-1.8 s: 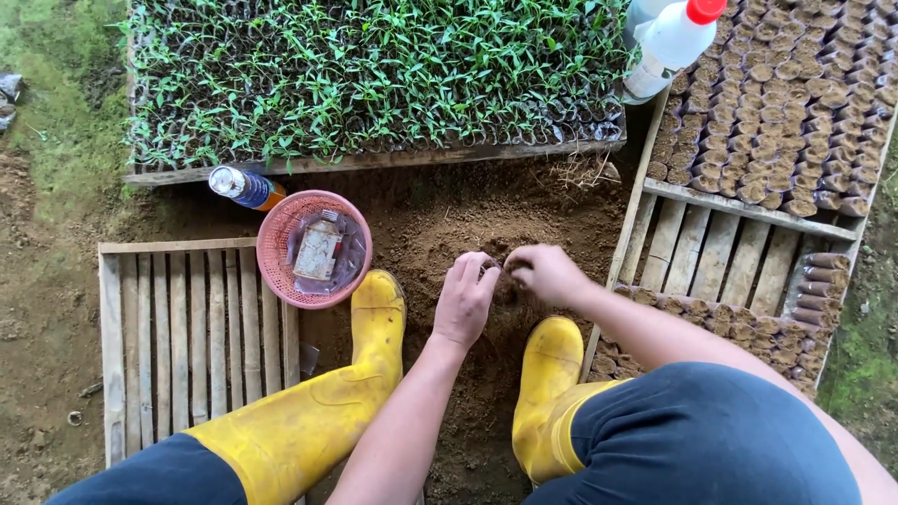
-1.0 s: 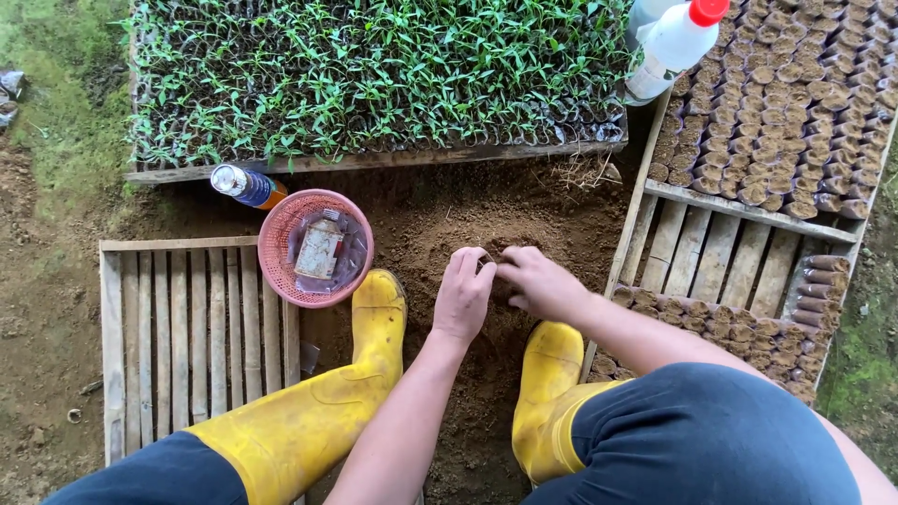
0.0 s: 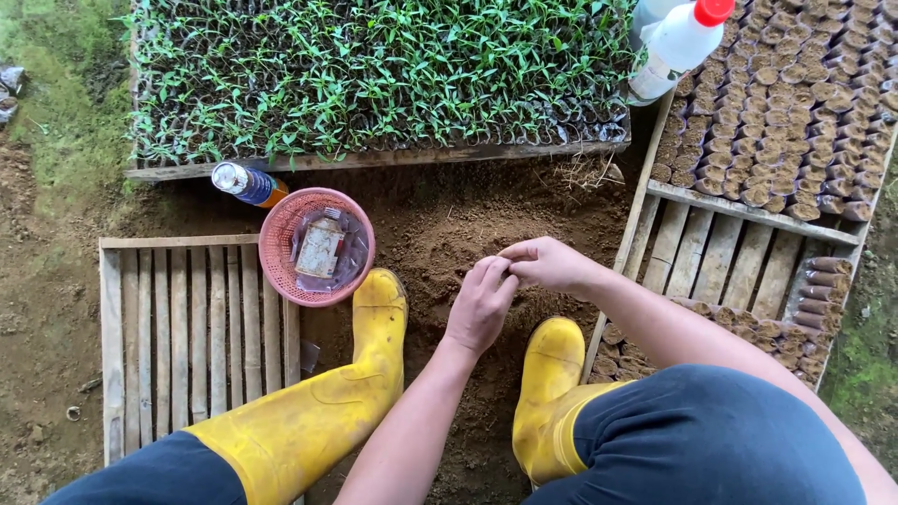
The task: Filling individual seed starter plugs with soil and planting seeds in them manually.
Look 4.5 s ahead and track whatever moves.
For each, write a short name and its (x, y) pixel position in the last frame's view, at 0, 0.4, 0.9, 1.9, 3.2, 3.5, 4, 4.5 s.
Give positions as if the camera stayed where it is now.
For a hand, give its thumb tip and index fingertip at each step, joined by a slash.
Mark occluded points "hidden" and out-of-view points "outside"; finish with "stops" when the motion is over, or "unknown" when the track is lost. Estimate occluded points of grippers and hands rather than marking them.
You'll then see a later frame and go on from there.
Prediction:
left hand: (514, 276)/(514, 280) (457, 248)/(491, 242) (463, 237)/(511, 249) (465, 241)/(517, 251) (440, 243)/(494, 250) (444, 244)/(491, 249) (449, 245)/(495, 252) (452, 245)/(501, 251)
right hand: (511, 266)/(493, 255) (506, 265)/(489, 249) (498, 266)/(497, 255) (500, 266)/(502, 252) (507, 308)/(502, 291) (515, 280)/(504, 272) (507, 260)/(486, 258) (502, 258)/(493, 255)

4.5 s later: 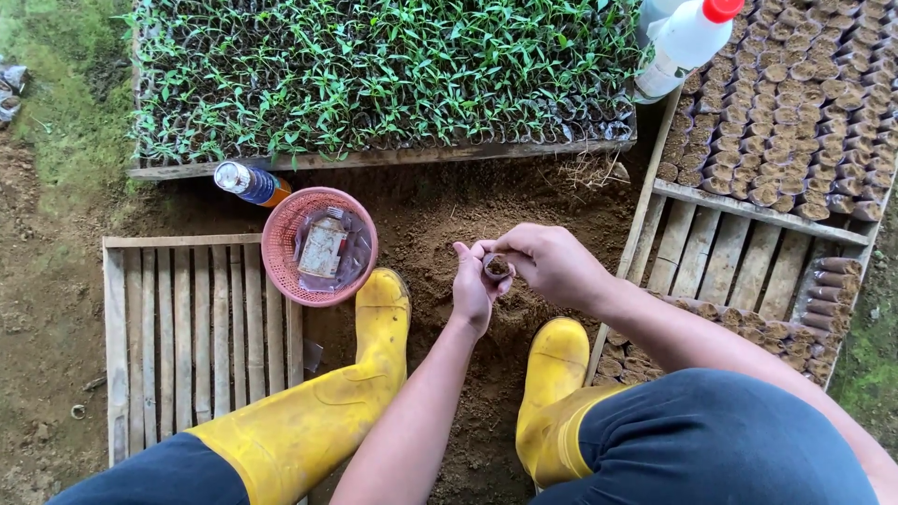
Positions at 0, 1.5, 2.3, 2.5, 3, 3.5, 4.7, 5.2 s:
left hand: (454, 244)/(503, 250) (460, 239)/(514, 250) (447, 239)/(495, 250) (454, 240)/(502, 250) (456, 242)/(501, 254) (450, 237)/(498, 248) (466, 243)/(514, 257) (547, 286)/(533, 258)
right hand: (505, 258)/(495, 255) (502, 271)/(497, 259) (506, 245)/(502, 242) (496, 269)/(494, 254) (504, 264)/(503, 260) (510, 313)/(502, 295) (502, 278)/(501, 263) (507, 267)/(510, 253)

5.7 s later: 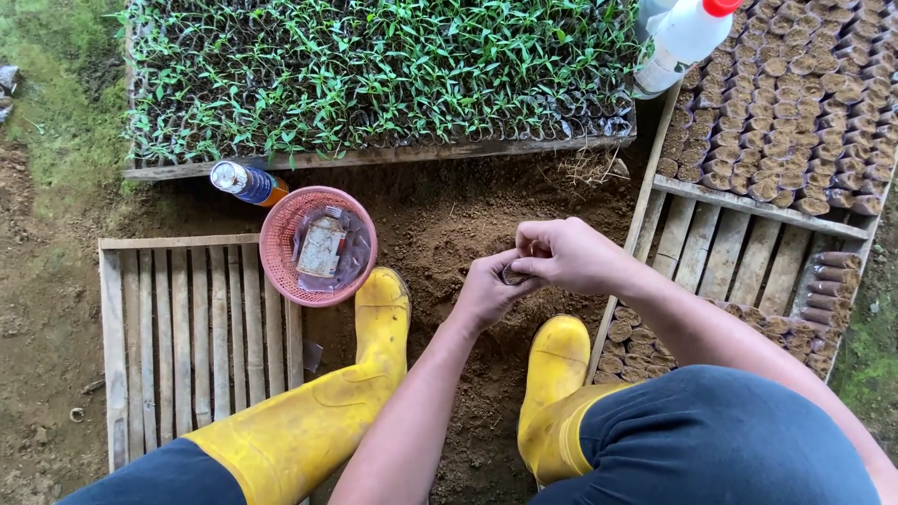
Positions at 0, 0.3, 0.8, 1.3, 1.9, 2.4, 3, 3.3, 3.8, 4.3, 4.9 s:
small plastic seedling bag with soil: (515, 274) (513, 274) (510, 275) (508, 276) (491, 262) (485, 261) (486, 264) (490, 268) (502, 268) (502, 270) (511, 262)
left hand: (545, 288)/(542, 272) (548, 297)/(547, 272) (544, 294)/(549, 264) (539, 286)/(538, 268) (521, 263)/(516, 250) (514, 268)/(508, 250) (516, 271)/(508, 253) (514, 277)/(514, 259) (521, 278)/(527, 263) (527, 281)/(528, 264) (522, 284)/(520, 244)
right hand: (515, 269)/(525, 264) (514, 281)/(523, 259) (512, 279)/(520, 247) (505, 262)/(511, 246) (515, 309)/(502, 302) (520, 270)/(519, 270) (518, 270)/(520, 274) (509, 268)/(491, 270) (504, 265)/(500, 244) (528, 248)/(515, 250) (515, 265)/(514, 234)

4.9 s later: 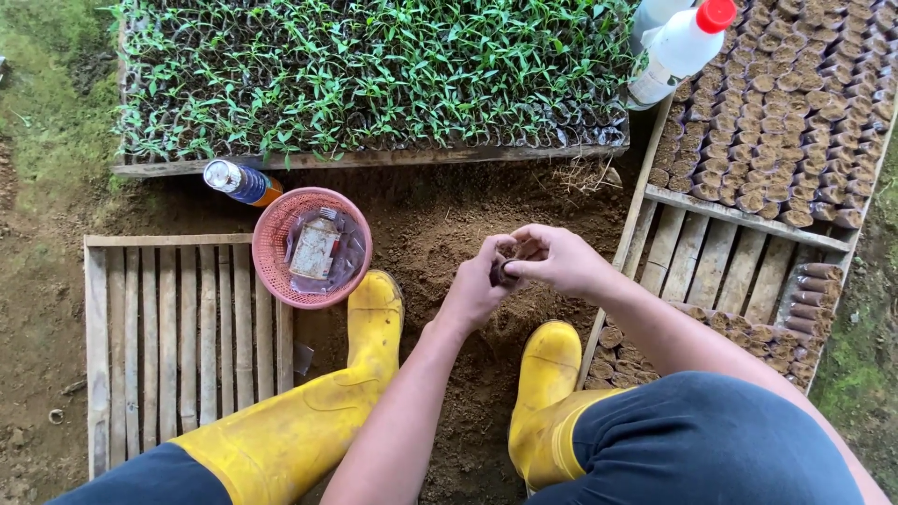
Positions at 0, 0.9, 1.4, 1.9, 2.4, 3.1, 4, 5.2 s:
left hand: (516, 288)/(515, 248) (527, 280)/(522, 255) (522, 271)/(513, 250) (519, 273)/(509, 244) (507, 274)/(498, 245) (504, 285)/(500, 253) (508, 285)/(506, 251) (513, 279)/(523, 255)
right hand: (509, 269)/(509, 238) (504, 270)/(499, 234) (528, 242)/(522, 253) (510, 313)/(503, 302) (513, 262)/(513, 266) (517, 257)/(509, 260) (516, 263)/(532, 271) (495, 273)/(499, 240)

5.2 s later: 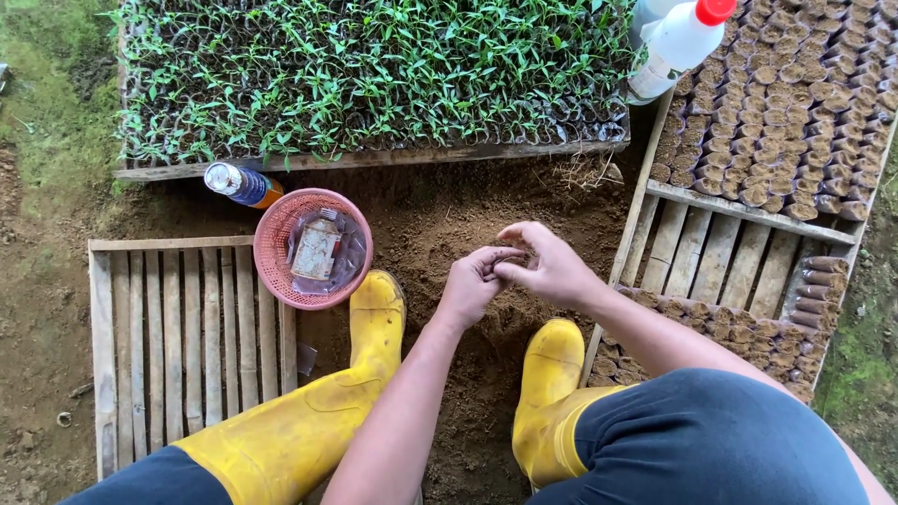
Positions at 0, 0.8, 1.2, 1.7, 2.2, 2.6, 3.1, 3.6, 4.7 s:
small plastic seedling bag with soil: (501, 265) (505, 261) (505, 262) (505, 261) (499, 261) (497, 261) (495, 256) (499, 252) (649, 242)
left hand: (514, 275)/(524, 252) (518, 277)/(516, 248) (517, 274)/(514, 253) (524, 277)/(521, 250) (515, 273)/(512, 248) (516, 274)/(516, 250) (504, 263)/(505, 244) (503, 262)/(505, 239) (646, 253)/(655, 224)
right hand: (496, 270)/(500, 237) (509, 270)/(507, 232) (506, 259)/(504, 233) (502, 265)/(504, 230) (505, 263)/(503, 234) (501, 263)/(501, 231) (525, 237)/(520, 254) (528, 250)/(519, 231) (671, 239)/(668, 236)

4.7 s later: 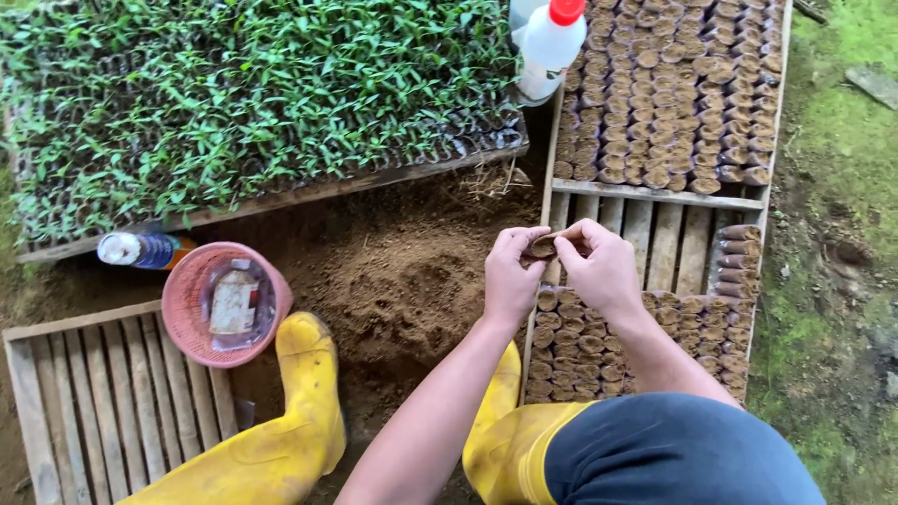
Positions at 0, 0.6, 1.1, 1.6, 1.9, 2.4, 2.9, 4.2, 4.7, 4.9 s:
small plastic seedling bag with soil: (543, 247) (642, 227) (715, 218) (733, 217) (727, 219) (733, 217) (747, 214) (736, 228) stops
left hand: (545, 257)/(547, 228) (618, 248)/(630, 200) (696, 251)/(702, 210) (715, 263)/(717, 225) (720, 265)/(719, 229) (709, 264)/(712, 233) (702, 263)/(704, 234) (561, 213)/(561, 241) (374, 254)/(385, 261) (320, 265)/(327, 261)
right hand: (560, 242)/(557, 239) (669, 225)/(667, 223) (747, 215)/(744, 217) (756, 212)/(754, 213) (751, 215)/(750, 215) (757, 214)/(757, 213) (730, 222)/(785, 198) (589, 203)/(590, 235) (391, 266)/(396, 267) (344, 270)/(345, 275)

